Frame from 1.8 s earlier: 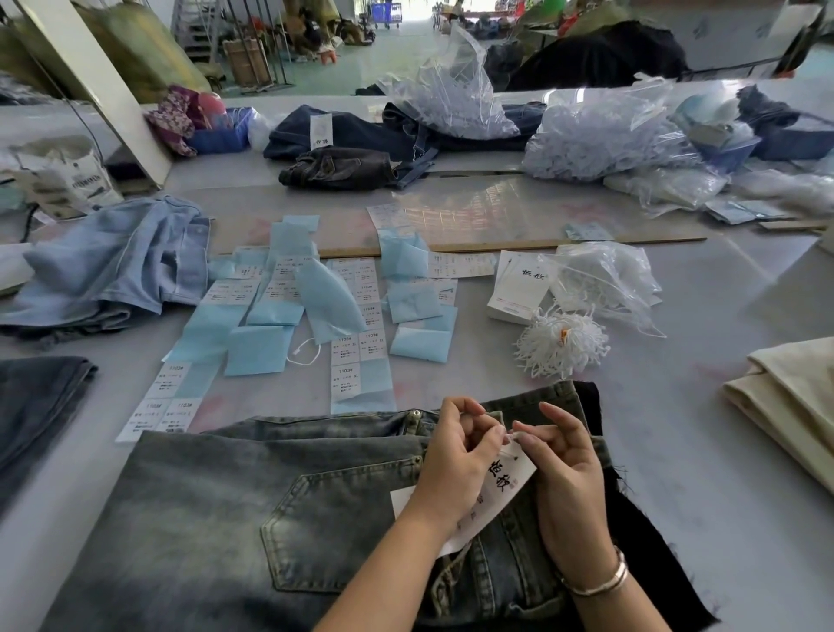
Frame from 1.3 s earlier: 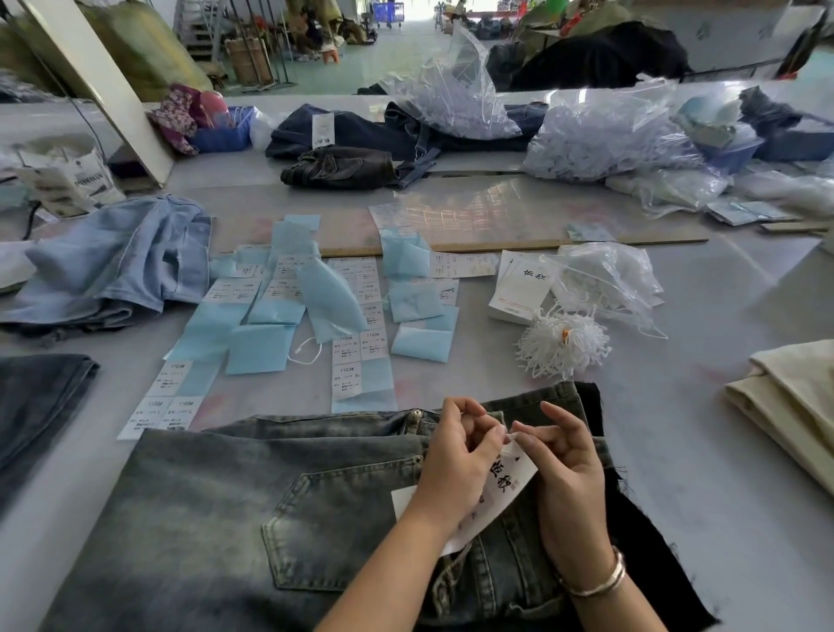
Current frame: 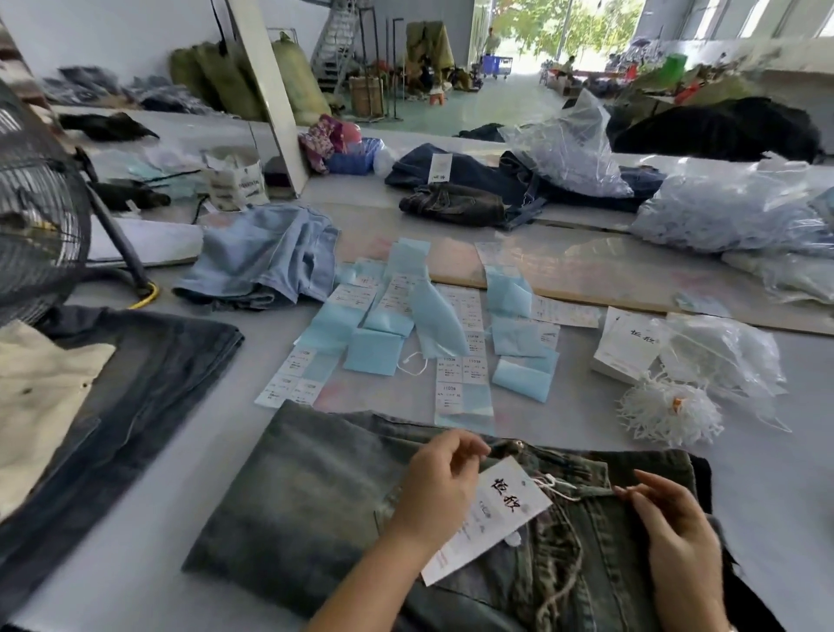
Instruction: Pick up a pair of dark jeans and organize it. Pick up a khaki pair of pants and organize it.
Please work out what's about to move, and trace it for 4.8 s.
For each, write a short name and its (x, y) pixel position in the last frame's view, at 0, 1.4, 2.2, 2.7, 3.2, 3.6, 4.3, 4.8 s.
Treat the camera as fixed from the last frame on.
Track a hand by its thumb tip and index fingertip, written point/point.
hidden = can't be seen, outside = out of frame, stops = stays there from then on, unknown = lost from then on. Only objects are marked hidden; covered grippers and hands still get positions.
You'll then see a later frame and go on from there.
khaki shorts with black patch: (36, 397) hidden hidden hidden (536, 499) (565, 503) (528, 531) (566, 524)

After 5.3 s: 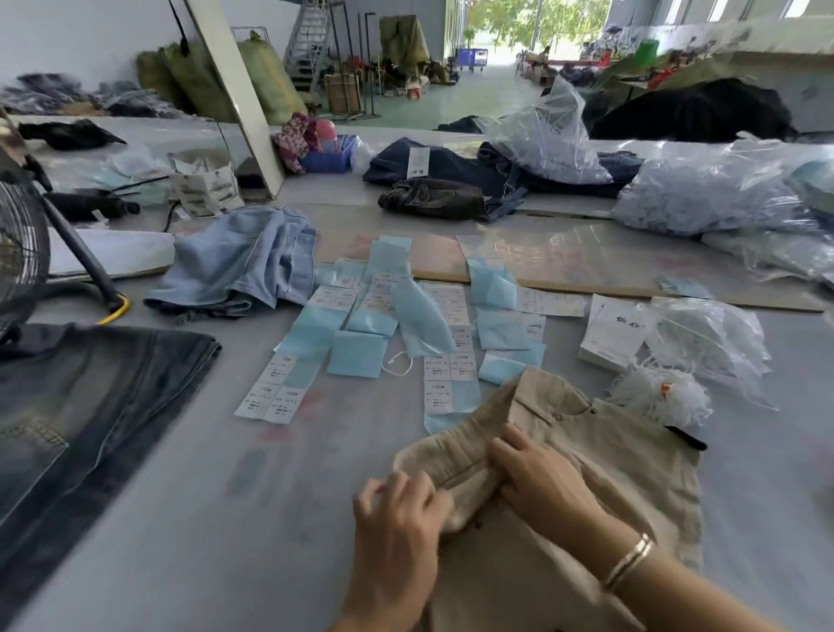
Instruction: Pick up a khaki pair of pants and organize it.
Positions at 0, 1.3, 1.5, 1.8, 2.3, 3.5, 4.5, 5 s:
khaki shorts with black patch: (554, 508) (550, 539) (551, 546) (553, 547) (530, 529) (523, 547) (502, 534) (555, 465)
left hand: (439, 525)/(443, 514) (414, 539)/(424, 457) (421, 572)/(440, 480) (444, 489)/(450, 446) (512, 376)/(527, 370) (500, 410)/(501, 414) (404, 407)/(419, 399) (437, 331)/(431, 329)
right hand: (495, 478)/(486, 461) (569, 457)/(565, 446) (582, 470)/(581, 456) (592, 473)/(596, 485) (581, 468)/(549, 449) (525, 440)/(505, 433) (525, 436)/(510, 388) (631, 363)/(626, 341)

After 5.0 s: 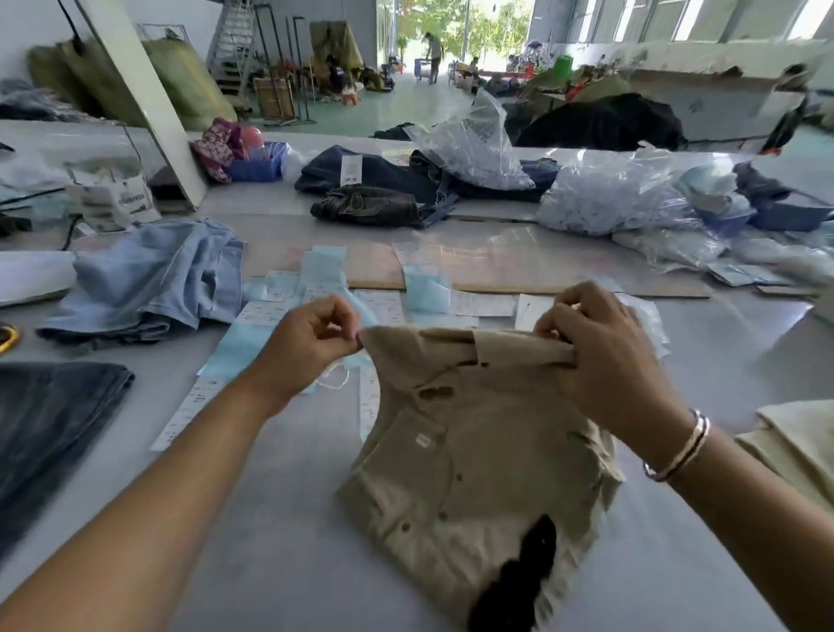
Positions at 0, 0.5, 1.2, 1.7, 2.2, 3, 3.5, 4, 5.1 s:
khaki shorts with black patch: (482, 463) (471, 500) stops
white paper hang tag: (534, 311) (534, 311) (537, 320) (410, 420) (391, 454) (385, 453) (383, 447) (385, 446) (377, 403)
small white size sticker: hidden hidden hidden hidden hidden (389, 398) (389, 397) (390, 392) (508, 385)
left hand: (362, 343)/(352, 342) (483, 475)/(483, 427) (486, 516)/(467, 490) (408, 401)/(420, 411) (404, 418)/(389, 405) (394, 414)/(386, 409) (393, 416)/(387, 418) (394, 413)/(388, 410) (361, 377)/(377, 383)
right hand: (542, 360)/(535, 340) (536, 402)/(529, 403) (558, 344)/(562, 356) (440, 462)/(443, 466) (396, 390)/(389, 373) (383, 384)/(386, 382) (390, 384)/(393, 385) (387, 384)/(387, 383) (523, 385)/(520, 382)

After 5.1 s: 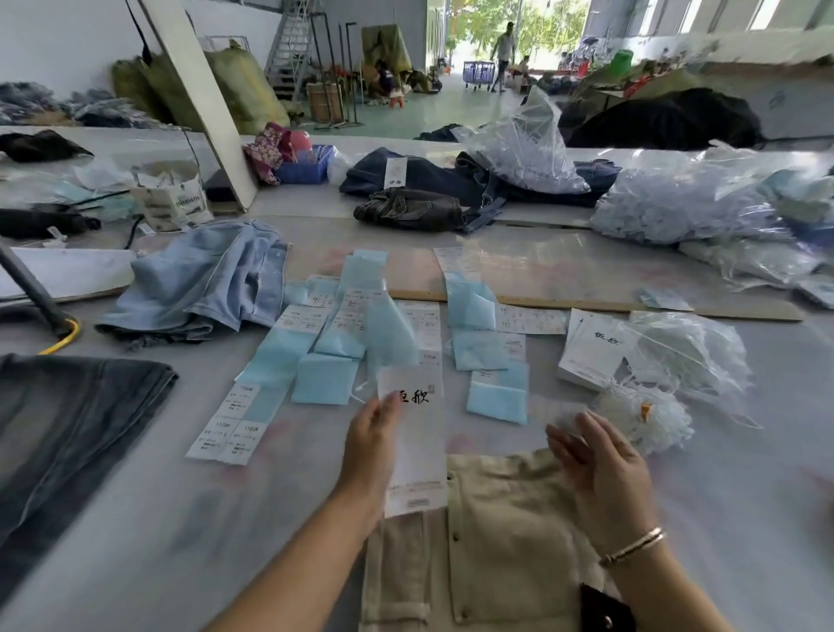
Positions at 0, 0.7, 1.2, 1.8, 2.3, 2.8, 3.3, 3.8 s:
white paper hang tag: (414, 439) (502, 523) (507, 516) (543, 527) (583, 473) stops
small white size sticker: (560, 417) (483, 491) (484, 499) (500, 513) (498, 525) hidden hidden hidden
bundle of white tag strings: (644, 416) (644, 416) (644, 416) (631, 416) (631, 418) (626, 409) stops
left hand: (397, 397)/(413, 404) (454, 446)/(486, 451) (483, 468)/(488, 459) (506, 496)/(485, 459) (551, 417)/(557, 407) (609, 442)/(610, 439) (624, 421)/(606, 419) (606, 427)/(594, 439)
right hand: (577, 418)/(574, 414) (492, 510)/(481, 497) (492, 571)/(480, 552) (638, 442)/(625, 429) (638, 396)/(630, 393) (643, 468)/(633, 445) (626, 438)/(620, 412) (637, 439)/(629, 420)

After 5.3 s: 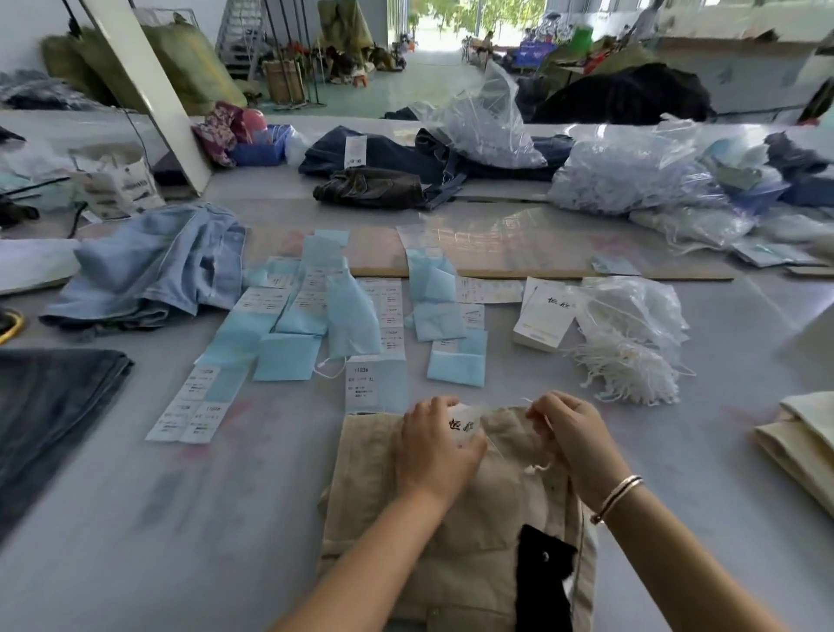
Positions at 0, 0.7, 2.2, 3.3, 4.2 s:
white paper hang tag: (459, 430) (479, 505) (505, 520) (481, 588) outside
white tag string: (534, 437) (475, 429) (470, 447) (456, 426) (370, 532)
left hand: (480, 422)/(456, 395) (457, 449)/(470, 426) (476, 463)/(485, 445) (444, 426)/(448, 433) (373, 511)/(368, 522)
right hand: (532, 405)/(523, 418) (476, 427)/(473, 439) (485, 459)/(486, 476) (466, 411)/(461, 405) (363, 532)/(367, 519)

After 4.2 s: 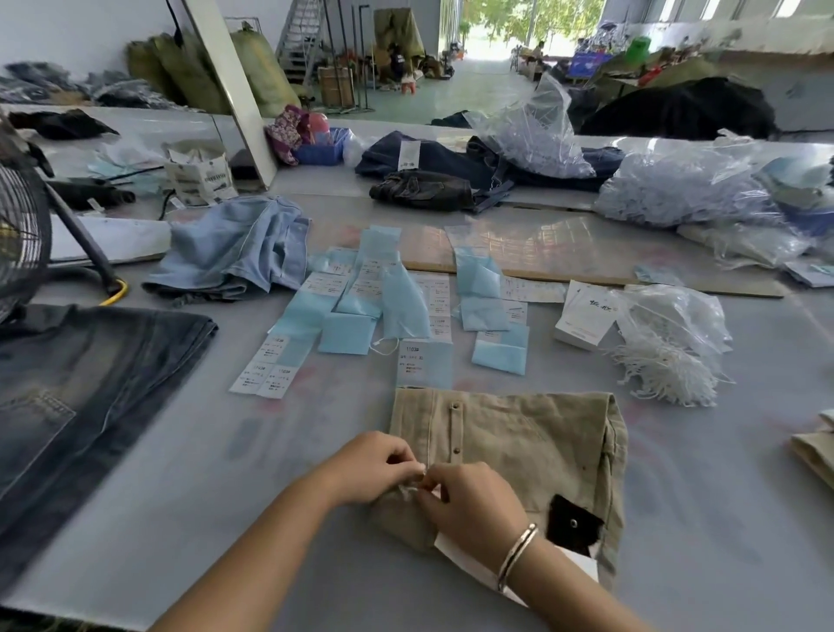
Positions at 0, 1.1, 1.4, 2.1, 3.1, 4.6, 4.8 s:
white paper hang tag: (508, 571) (498, 564) (499, 556) (469, 555) (480, 564) (472, 563) (463, 557)
white tag string: (420, 482) (408, 456) (412, 465) (437, 466) (457, 464) (453, 468) (446, 470)
left hand: (423, 466)/(418, 475) (378, 435)/(385, 453) (397, 415)/(401, 444) (424, 445)/(438, 445) (454, 461)/(460, 459) (448, 455)/(458, 458) (406, 449)/(416, 441)
right hand: (415, 479)/(417, 472) (452, 487)/(438, 482) (465, 485)/(453, 479) (454, 461)/(457, 439) (461, 465)/(468, 438) (460, 466)/(461, 455) (462, 463)/(455, 454)

